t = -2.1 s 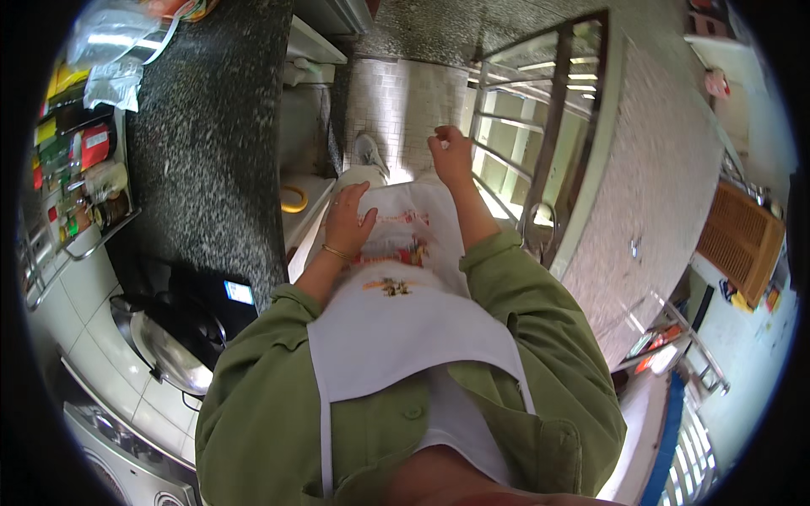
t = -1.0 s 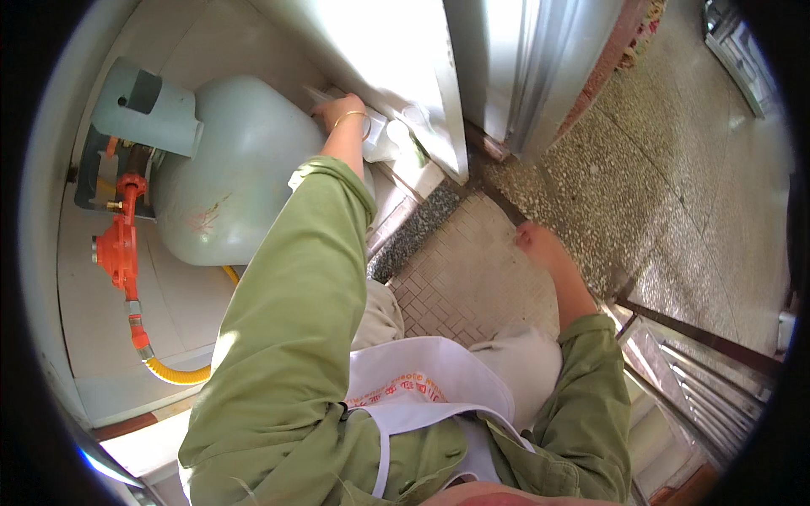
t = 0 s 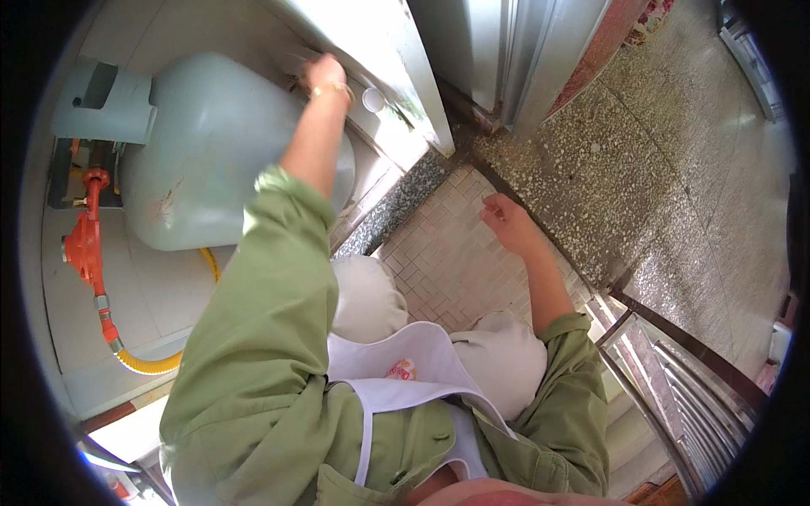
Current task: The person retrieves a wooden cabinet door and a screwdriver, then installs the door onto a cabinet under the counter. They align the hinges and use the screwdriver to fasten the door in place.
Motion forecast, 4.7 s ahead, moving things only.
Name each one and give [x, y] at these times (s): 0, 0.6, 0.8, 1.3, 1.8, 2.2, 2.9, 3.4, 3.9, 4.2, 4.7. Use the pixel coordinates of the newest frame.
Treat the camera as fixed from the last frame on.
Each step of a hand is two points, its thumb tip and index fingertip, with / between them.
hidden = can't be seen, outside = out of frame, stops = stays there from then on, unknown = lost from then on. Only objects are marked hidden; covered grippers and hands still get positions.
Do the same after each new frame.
white plastic bag: [295, 68] [319, 75] stops
pale green bottle with white cap: [383, 109] [384, 102] [350, 87] [345, 79] [355, 80] stops
left hand: [347, 63]/[328, 60] [402, 108]/[377, 92] [375, 85]/[347, 78] [374, 90]/[351, 90] [435, 196]/[425, 160] [486, 206]/[495, 205] [526, 188]/[547, 175] [262, 215]/[226, 190] [242, 182]/[207, 167] [271, 213]/[233, 193] [306, 252]/[301, 234]
right hand: [486, 215]/[490, 204] [498, 230]/[502, 217] [499, 235]/[505, 223] [495, 239]/[500, 229] [501, 244]/[506, 236] [473, 232]/[491, 192] [516, 191]/[541, 150] [468, 224]/[460, 212] [462, 238]/[452, 227] [469, 232]/[459, 221] [471, 227]/[461, 215]

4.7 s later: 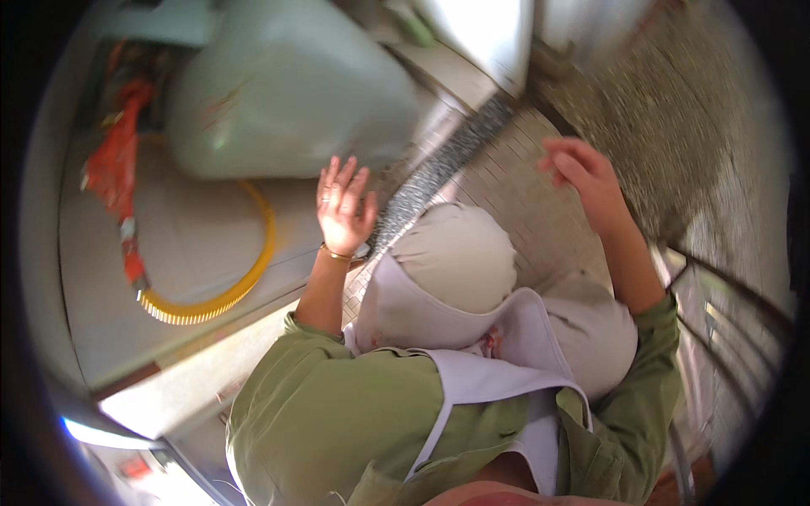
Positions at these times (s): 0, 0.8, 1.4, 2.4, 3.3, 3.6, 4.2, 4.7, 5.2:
left hand: [368, 192]/[365, 171] [376, 197]/[371, 187] [356, 225]/[348, 216] [365, 184]/[357, 182] [425, 154]/[426, 145] [436, 110]/[436, 101] [504, 73]/[476, 89] [489, 82]/[477, 81] [495, 82]/[486, 81]
right hand: [558, 158]/[544, 147] [556, 159]/[545, 152] [559, 159]/[546, 152] [557, 165]/[546, 160] [527, 155]/[517, 152] [541, 129]/[531, 128] [552, 135]/[544, 136] [545, 141]/[537, 142] [544, 149]/[536, 149]

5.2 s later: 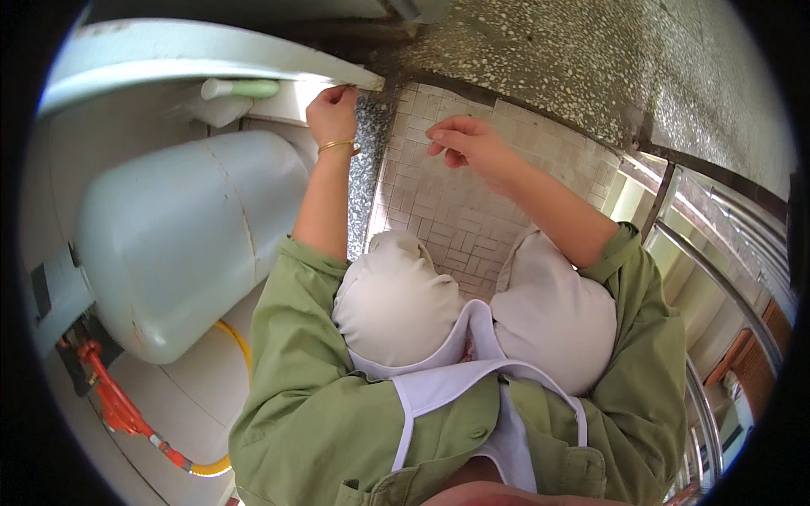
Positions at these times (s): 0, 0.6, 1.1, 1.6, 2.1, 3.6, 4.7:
left hand: [353, 86]/[346, 89] [411, 136]/[412, 130] [366, 83]/[364, 82] [367, 79]/[362, 81] [387, 102]/[385, 107] [424, 143]/[421, 112] [394, 421]/[399, 405]
right hand: [435, 133]/[428, 136] [458, 142]/[450, 144] [465, 145]/[458, 147] [464, 148]/[458, 150] [469, 149]/[462, 151] [471, 140]/[463, 143] [426, 430]/[428, 419]

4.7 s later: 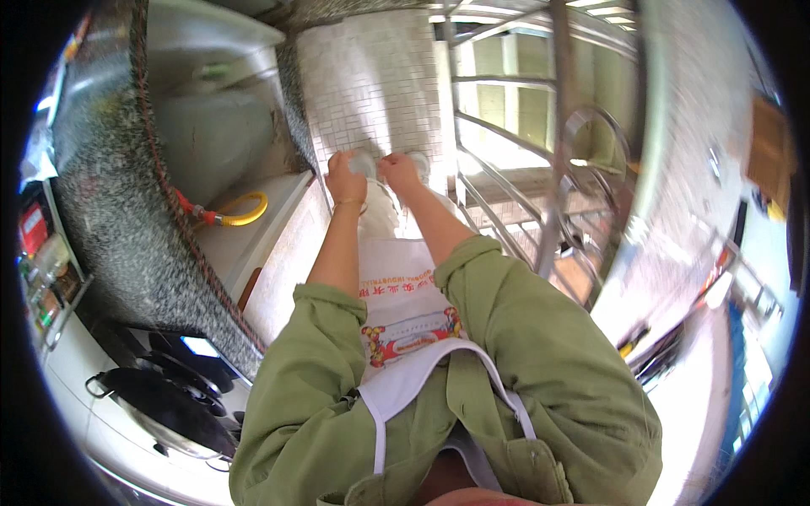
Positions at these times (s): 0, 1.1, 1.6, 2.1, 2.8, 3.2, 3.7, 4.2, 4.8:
left hand: [356, 168]/[354, 153] [425, 312]/[437, 306] [443, 348]/[443, 341] [235, 209]/[226, 197] unknown
right hand: [378, 162]/[380, 164] [506, 406]/[502, 399] [581, 385]/[584, 373] [629, 256]/[621, 228] unknown

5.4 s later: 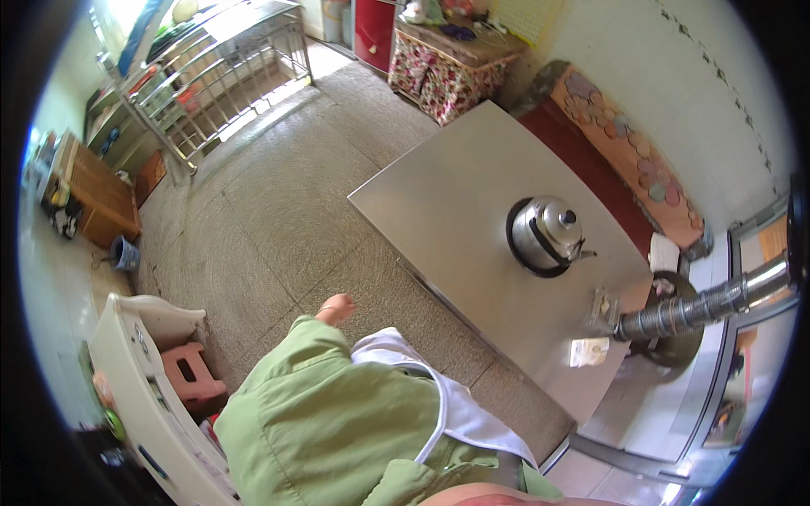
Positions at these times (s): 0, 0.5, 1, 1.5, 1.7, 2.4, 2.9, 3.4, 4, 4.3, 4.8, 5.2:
left hand: [353, 309]/[350, 310] [325, 399]/[322, 399] [326, 418]/[327, 415] [300, 405]/[303, 404] [262, 359]/[265, 357] [211, 244]/[213, 244] [235, 147]/[235, 148] [280, 48]/[279, 50] [284, 13]/[282, 12] [285, 10]/[280, 9] [283, 16]/[274, 15] [283, 16]/[274, 15]
right hand: [490, 420]/[490, 420] [505, 368]/[505, 367] [485, 355]/[485, 353] [441, 308]/[442, 307] [418, 271]/[420, 270] [346, 142]/[351, 143] [353, 108]/[357, 110] [364, 80]/[367, 85] [341, 25]/[343, 27] [347, 23]/[349, 26] [336, 5]/[339, 7] [342, 3]/[347, 4]

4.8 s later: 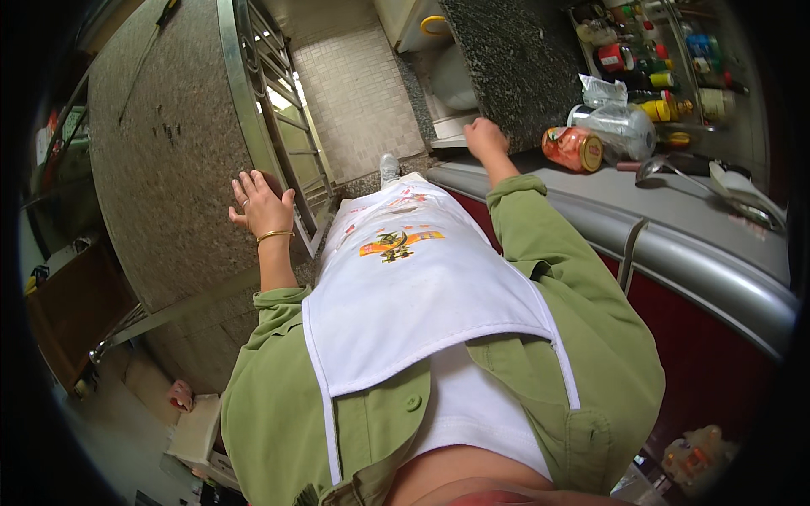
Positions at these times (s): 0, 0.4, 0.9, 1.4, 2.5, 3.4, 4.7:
right hand: [469, 128]/[474, 131] [492, 121]/[501, 123] [487, 126]/[495, 130] [495, 133]/[495, 130] stops

